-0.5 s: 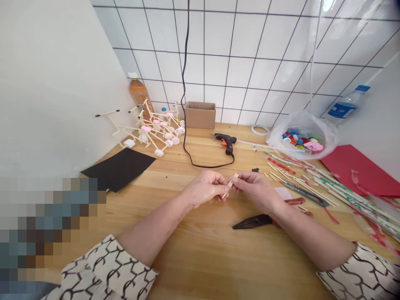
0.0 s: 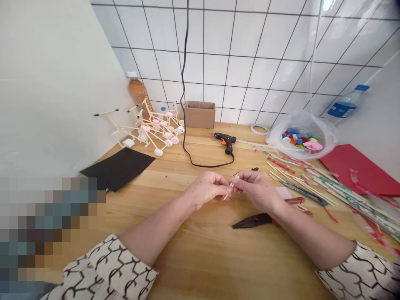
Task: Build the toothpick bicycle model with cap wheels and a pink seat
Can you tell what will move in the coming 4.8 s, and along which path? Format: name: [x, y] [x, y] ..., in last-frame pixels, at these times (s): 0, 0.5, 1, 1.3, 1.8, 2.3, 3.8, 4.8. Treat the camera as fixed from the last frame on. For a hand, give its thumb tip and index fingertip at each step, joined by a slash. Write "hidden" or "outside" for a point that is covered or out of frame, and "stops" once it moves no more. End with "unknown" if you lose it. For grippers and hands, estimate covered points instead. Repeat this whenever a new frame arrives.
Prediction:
right hand: [231, 180]/[234, 189] [231, 180]/[235, 187] [231, 179]/[234, 186] [231, 180]/[234, 186] [231, 180]/[233, 185] [232, 181]/[233, 186] [300, 179]/[302, 183] [309, 185]/[308, 189]

